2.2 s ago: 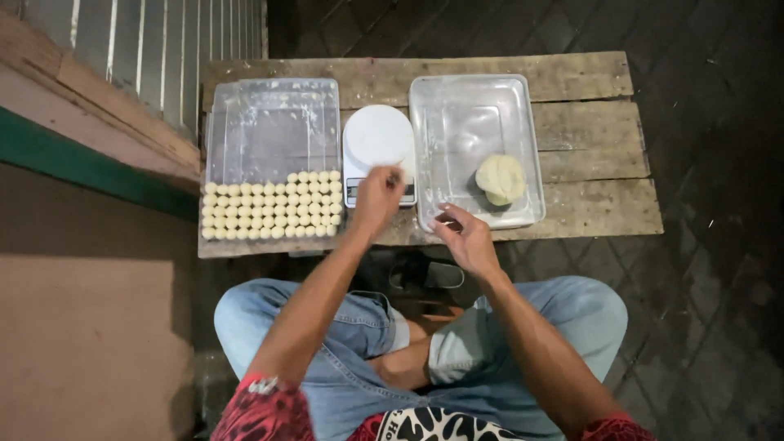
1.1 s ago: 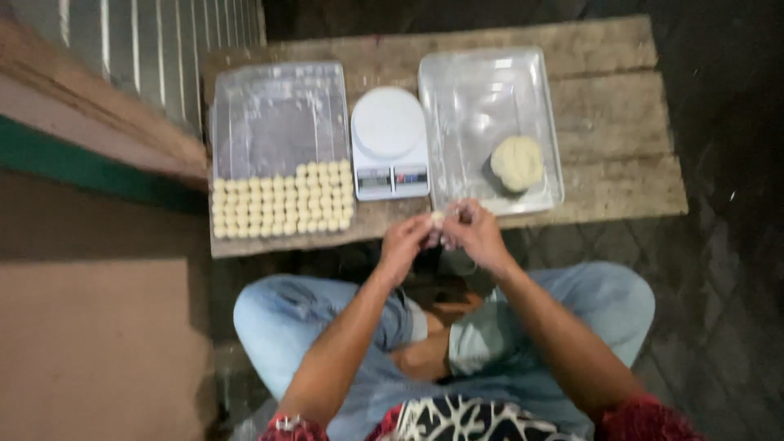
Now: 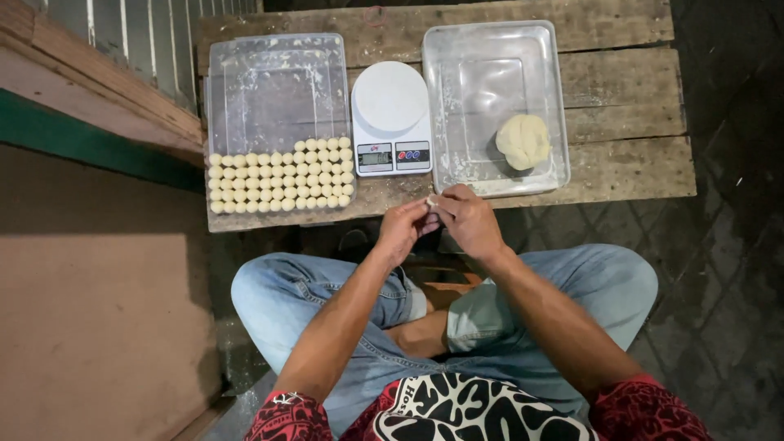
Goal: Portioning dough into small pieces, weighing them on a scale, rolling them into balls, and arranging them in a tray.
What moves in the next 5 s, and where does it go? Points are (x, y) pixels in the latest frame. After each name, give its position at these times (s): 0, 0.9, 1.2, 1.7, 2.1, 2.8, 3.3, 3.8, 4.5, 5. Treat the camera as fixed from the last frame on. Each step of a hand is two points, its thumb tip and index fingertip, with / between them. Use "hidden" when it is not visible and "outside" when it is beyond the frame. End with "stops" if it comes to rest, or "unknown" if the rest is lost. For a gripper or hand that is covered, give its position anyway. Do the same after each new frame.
small dough ball: (431, 202) (429, 204) (428, 200) (425, 197) (405, 219) hidden hidden (267, 142) (280, 150) (288, 144)
left hand: (427, 205)/(431, 201) (422, 197)/(425, 199) (422, 201)/(425, 197) (422, 201)/(419, 192) (408, 196)/(415, 177) (411, 269)/(404, 231) (429, 227)/(437, 219) (277, 147)/(271, 135) (275, 160)/(281, 144) (345, 157)/(351, 135)
right hand: (437, 207)/(432, 200) (431, 209)/(437, 192) (432, 204)/(432, 196) (427, 207)/(431, 194) (410, 222)/(408, 208) (404, 243)/(388, 206) (416, 212)/(417, 159) (567, 139)/(573, 125) (555, 147)/(564, 134) (536, 156)/(553, 133)

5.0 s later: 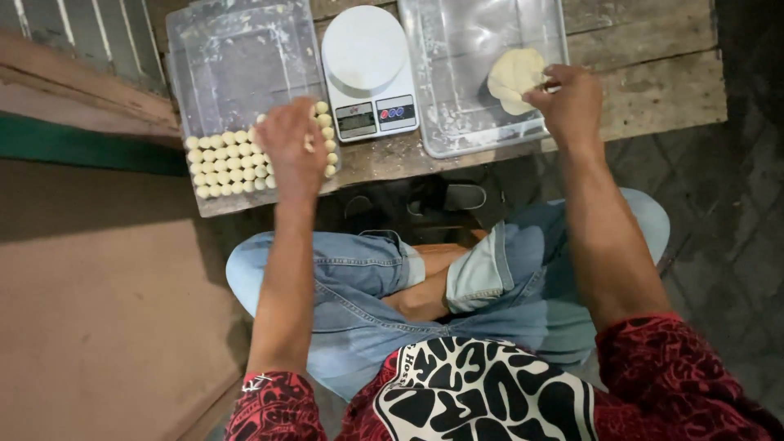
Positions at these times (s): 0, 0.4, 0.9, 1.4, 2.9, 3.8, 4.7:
small dough ball: hidden hidden hidden (520, 75) (362, 49) (419, 163) (420, 159)
left hand: (312, 125)/(313, 100) (485, 154)/(489, 107) (500, 128)/(520, 79) (501, 118)/(481, 75) (366, 57)/(357, 46) (418, 171)/(414, 156) (418, 165)/(423, 164)
right hand: (530, 100)/(548, 70) (534, 98)/(544, 89) (533, 92)/(539, 88) (514, 78)/(515, 81) (467, 132)/(464, 119) (420, 167)/(427, 156) (419, 165)/(426, 154)

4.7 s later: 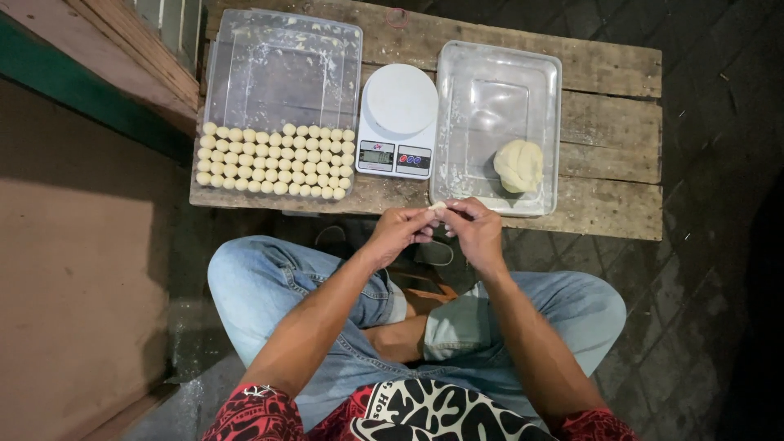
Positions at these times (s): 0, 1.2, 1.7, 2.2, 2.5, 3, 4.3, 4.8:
small dough ball: (437, 208) hidden hidden hidden (411, 249) (267, 118) (291, 133) (294, 126)
left hand: (435, 213)/(437, 214) (426, 210)/(441, 204) (395, 235)/(422, 217) (425, 275)/(420, 235) (407, 234)/(414, 228) (275, 126)/(266, 111) (288, 147)/(297, 117) (482, 209)/(503, 179)
right hand: (437, 213)/(444, 205) (419, 221)/(420, 188) (391, 292)/(387, 245) (410, 274)/(407, 219) (454, 218)/(467, 181) (568, 173)/(571, 167) (541, 183)/(552, 169) (536, 183)/(543, 176)

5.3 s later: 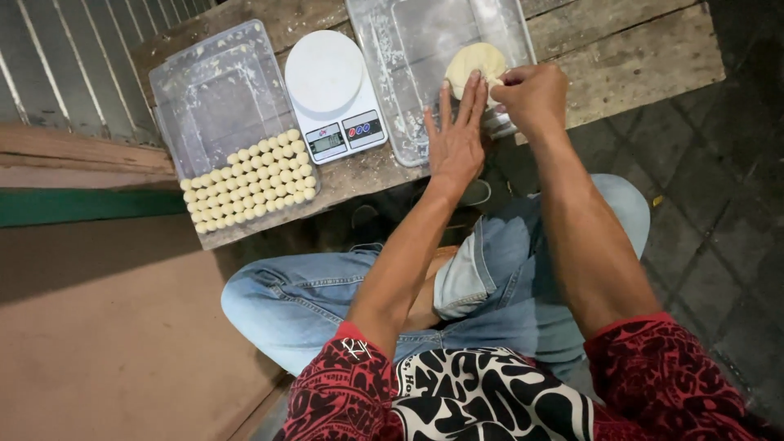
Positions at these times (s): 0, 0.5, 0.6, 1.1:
small dough ball: hidden (495, 77) (476, 77) (321, 74)
left hand: (476, 129)/(483, 82) (481, 133)/(473, 80) (474, 117)/(457, 77) (330, 80)/(315, 71)
right hand: (500, 90)/(503, 81) (508, 71)/(504, 67) (501, 67)/(490, 73) (489, 51)/(477, 60)

